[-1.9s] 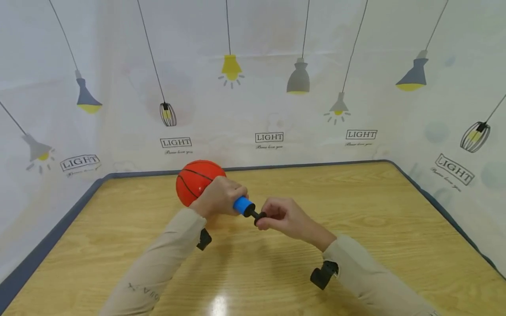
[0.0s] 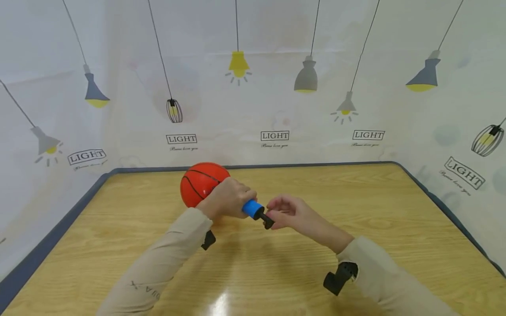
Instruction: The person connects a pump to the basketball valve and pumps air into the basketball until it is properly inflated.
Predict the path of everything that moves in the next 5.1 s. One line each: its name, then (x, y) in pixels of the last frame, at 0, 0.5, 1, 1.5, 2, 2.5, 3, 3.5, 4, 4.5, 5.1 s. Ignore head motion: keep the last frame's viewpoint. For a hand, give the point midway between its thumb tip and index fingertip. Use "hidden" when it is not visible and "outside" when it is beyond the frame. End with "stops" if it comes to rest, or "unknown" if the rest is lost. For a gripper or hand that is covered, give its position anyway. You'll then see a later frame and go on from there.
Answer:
small orange basketball: (206, 187) (213, 188) (222, 189) (227, 187) (229, 180) (222, 173) (233, 175) (237, 181) stops
blue hand pump with black handle: (242, 203) (250, 209) (254, 208) (258, 201) (257, 204) (255, 212) (262, 223) (261, 224) (262, 224) (264, 222) (267, 226)
left hand: (253, 201) (257, 206) (261, 203) (249, 192) (226, 178) (223, 174) (234, 179) (238, 182) (239, 180) stops
right hand: (268, 210) (260, 211) (264, 208) (269, 205) (268, 209) (265, 216) (248, 207) (245, 211) (247, 213) (248, 209) (250, 211)

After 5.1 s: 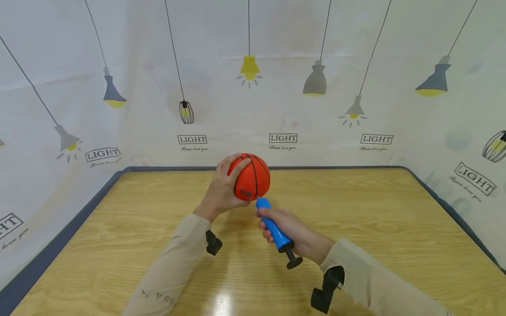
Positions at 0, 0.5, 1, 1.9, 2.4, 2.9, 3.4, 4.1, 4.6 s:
small orange basketball: (248, 177) (251, 176) (232, 181) (233, 198) (237, 201) (238, 201) (243, 200) (249, 196) (254, 195)
blue hand pump with black handle: (274, 225) (279, 228) (301, 228) (290, 212) (291, 215) stops
left hand: (251, 179) (248, 176) (236, 177) (236, 193) (240, 201) (242, 200) (248, 199) (255, 193) (263, 191)
right hand: (259, 210) (262, 214) (282, 209) (283, 197) (284, 202) (282, 203) (285, 201) (290, 197) (293, 196)

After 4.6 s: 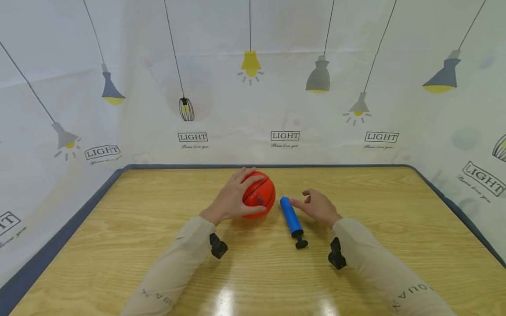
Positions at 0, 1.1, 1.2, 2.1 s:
small orange basketball: (255, 195) (256, 199) (256, 199) (258, 207)

